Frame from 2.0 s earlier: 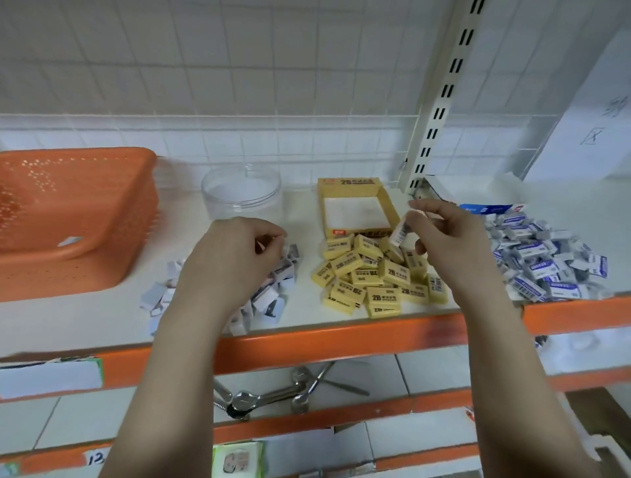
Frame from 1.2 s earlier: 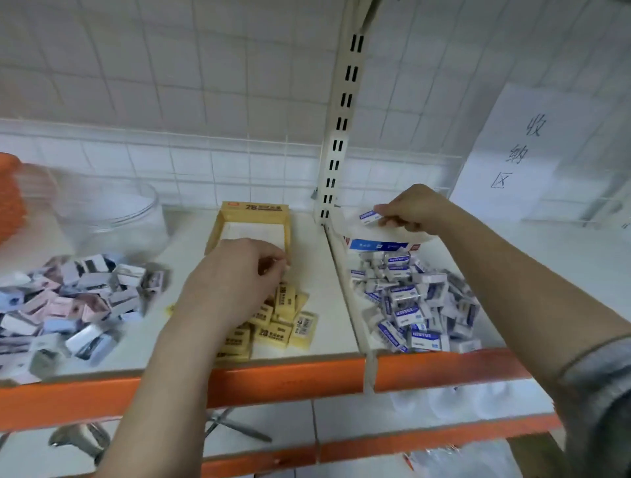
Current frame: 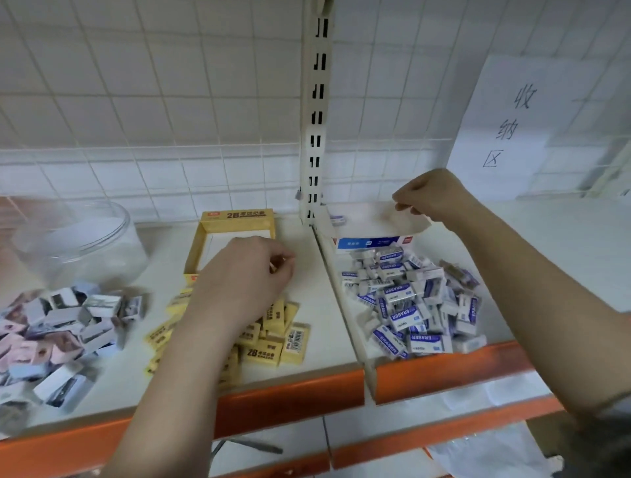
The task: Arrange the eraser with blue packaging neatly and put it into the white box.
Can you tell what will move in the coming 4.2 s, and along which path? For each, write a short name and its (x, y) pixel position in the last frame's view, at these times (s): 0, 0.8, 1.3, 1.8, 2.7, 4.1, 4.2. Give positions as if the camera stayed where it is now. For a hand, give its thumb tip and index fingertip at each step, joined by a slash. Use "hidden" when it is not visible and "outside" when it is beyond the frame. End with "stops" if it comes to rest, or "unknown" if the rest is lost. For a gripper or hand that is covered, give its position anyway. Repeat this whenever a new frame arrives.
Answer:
blue and white eraser: hidden (421, 276) (439, 238) (443, 233) (440, 220) (378, 215) (379, 214)
left hand: (291, 254)/(300, 252) (346, 247)/(346, 243) (362, 245)/(365, 242) (380, 241)/(383, 239) (375, 235)/(381, 232) (350, 235)/(356, 232) (349, 235)/(357, 233)
right hand: (398, 195)/(395, 205) (422, 281)/(408, 266) (441, 240)/(427, 214) (447, 234)/(430, 199) (443, 236)/(441, 211) (382, 216)/(376, 208) (388, 210)/(382, 204)

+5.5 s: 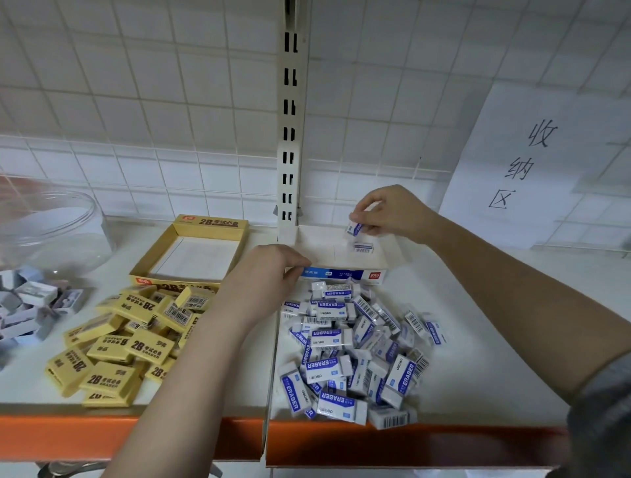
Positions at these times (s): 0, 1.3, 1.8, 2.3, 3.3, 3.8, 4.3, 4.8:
blue and white eraser: (355, 227) (357, 249) (364, 240) (356, 241) (363, 241) stops
blue and white eraser: hidden hidden hidden hidden (397, 285) (367, 256) (327, 244) (330, 243)
blue and white eraser: (332, 291) (332, 291) (332, 291) (332, 291) (327, 274) (300, 259) (281, 256) (271, 260)
left hand: (298, 261)/(312, 258) (298, 263)/(314, 259) (298, 264)/(314, 260) (298, 264)/(313, 260) (316, 268)/(322, 262) (291, 253)/(296, 247) (272, 251)/(278, 244) (261, 257)/(267, 249)
right hand: (348, 217)/(354, 219) (354, 258)/(349, 245) (361, 246)/(360, 235) (357, 241)/(364, 232) (392, 275)/(395, 270) (373, 253)/(368, 242) (321, 242)/(318, 239) (325, 246)/(327, 232)

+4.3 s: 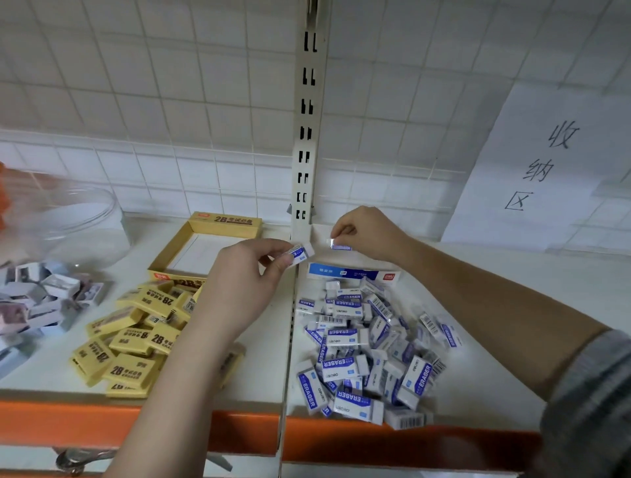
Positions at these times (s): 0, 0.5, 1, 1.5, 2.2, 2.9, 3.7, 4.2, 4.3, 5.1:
blue and white eraser: (299, 254) (288, 259) (288, 259) (324, 227) (349, 239) (351, 239) stops
blue and white eraser: (449, 335) (449, 335) (449, 335) (449, 335) (449, 335) (449, 335) (451, 331) (459, 302) (456, 297) (393, 228)
blue and white eraser: hidden hidden hidden hidden hidden hidden hidden (381, 307) (380, 300) (350, 276)
left hand: (289, 250)/(295, 243) (278, 255)/(284, 248) (280, 255)/(285, 246) (319, 224)/(330, 216) (352, 235)/(364, 227) (351, 239)/(355, 227) (356, 248)/(365, 242) (384, 315)/(390, 301) (386, 310)/(384, 300) (348, 269)/(350, 262)
right hand: (336, 241)/(333, 238) (339, 246)/(341, 232) (350, 244)/(351, 236) (393, 252)/(389, 254) (426, 287)/(421, 293) (423, 295)/(419, 299) (433, 333)/(438, 312) (461, 309)/(463, 288) (457, 306)/(458, 285) (394, 233)/(395, 218)

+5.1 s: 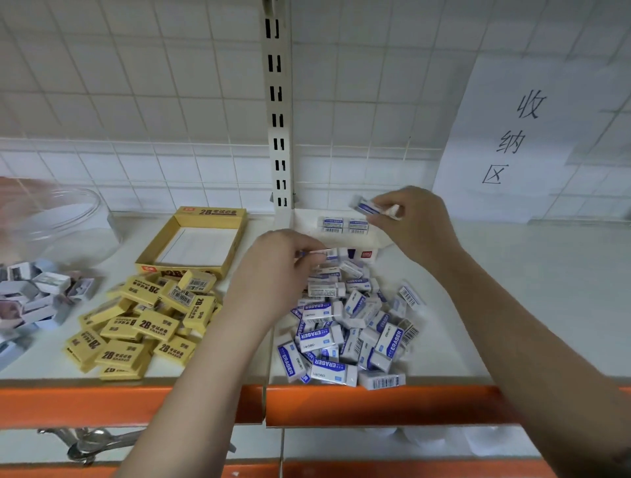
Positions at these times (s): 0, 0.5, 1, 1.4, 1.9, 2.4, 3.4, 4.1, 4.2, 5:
blue and white eraser: (367, 207) (305, 216) (303, 209) (305, 220) (306, 223) (306, 225) stops
blue and white eraser: (325, 254) (304, 248) (301, 246) (306, 251) (308, 251) (308, 252) (287, 204) (305, 210) (303, 213) (308, 216)
left hand: (323, 248)/(325, 242) (307, 249)/(312, 240) (301, 243)/(308, 240) (308, 251)/(314, 248) (309, 250)/(322, 243) (309, 251)/(322, 244) (283, 204)/(288, 200) (313, 199)/(318, 197) (310, 203)/(317, 205) (311, 218)/(305, 212)
right hand: (369, 212)/(370, 198) (309, 223)/(309, 212) (306, 213)/(307, 209) (306, 229)/(303, 222) (299, 226)/(309, 221) (304, 222)/(304, 227) (351, 225)/(347, 228) (380, 239)/(373, 241) (381, 241)/(374, 241) (375, 245)/(369, 247)

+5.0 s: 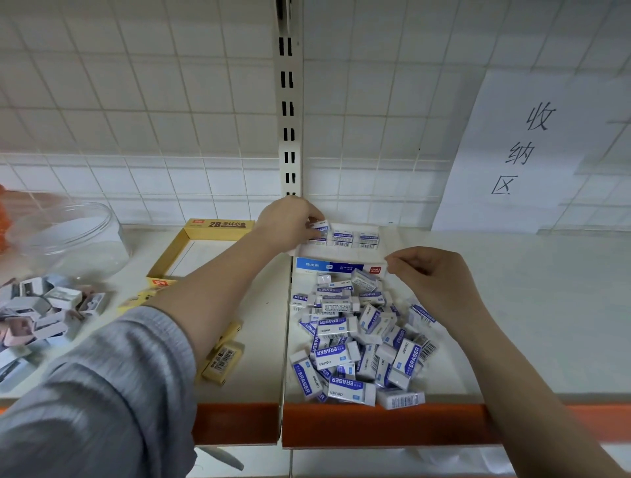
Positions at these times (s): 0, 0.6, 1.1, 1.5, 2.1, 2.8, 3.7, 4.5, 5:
blue and white eraser: (422, 315) (422, 315) (422, 315) (422, 315) (425, 307) (456, 279) (435, 258) (366, 245) (367, 243)
blue and white eraser: hidden hidden hidden hidden hidden (374, 289) (361, 269) (311, 260) (309, 259)
left hand: (320, 230)/(314, 224) (316, 225)/(324, 221) (312, 235)/(308, 233) (318, 230)/(320, 214) (366, 273)/(366, 259) (375, 288)/(374, 280) (359, 268)/(356, 259) (306, 258)/(305, 251) (304, 255)/(301, 247)
right hand: (387, 258)/(382, 260) (387, 260)/(383, 262) (392, 261)/(386, 263) (416, 268)/(412, 269) (430, 313)/(430, 303) (456, 289)/(452, 272) (437, 264)/(434, 250) (371, 248)/(364, 239) (369, 249)/(372, 239)

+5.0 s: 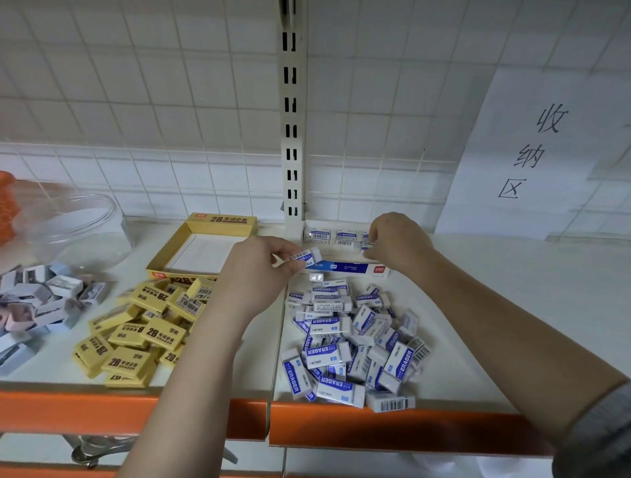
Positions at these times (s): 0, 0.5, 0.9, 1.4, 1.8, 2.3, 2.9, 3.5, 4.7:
blue and white eraser: (307, 257) (309, 249) (319, 244) (322, 239) (344, 238) (343, 248) stops
blue and white eraser: (409, 321) (409, 321) (409, 321) (409, 321) (409, 321) (409, 321) (409, 321) (410, 321) (334, 234)
blue and white eraser: (330, 286) (330, 286) (330, 286) (330, 286) (330, 286) (330, 286) (330, 286) (330, 286) (309, 283)
left hand: (301, 253)/(299, 245) (302, 246)/(301, 240) (322, 244)/(325, 208) (341, 255)/(320, 239) (344, 242)/(334, 232) (338, 251)/(329, 248) (345, 247)/(330, 240) (336, 246)/(333, 247) (312, 287)/(309, 275)
right hand: (370, 249)/(373, 240) (379, 234)/(373, 232) (373, 245)/(369, 250) (387, 259)/(381, 265) (405, 263)/(398, 268) (399, 272)/(393, 278) (404, 289)/(397, 292) (410, 328)/(402, 318) (339, 228)/(337, 215)

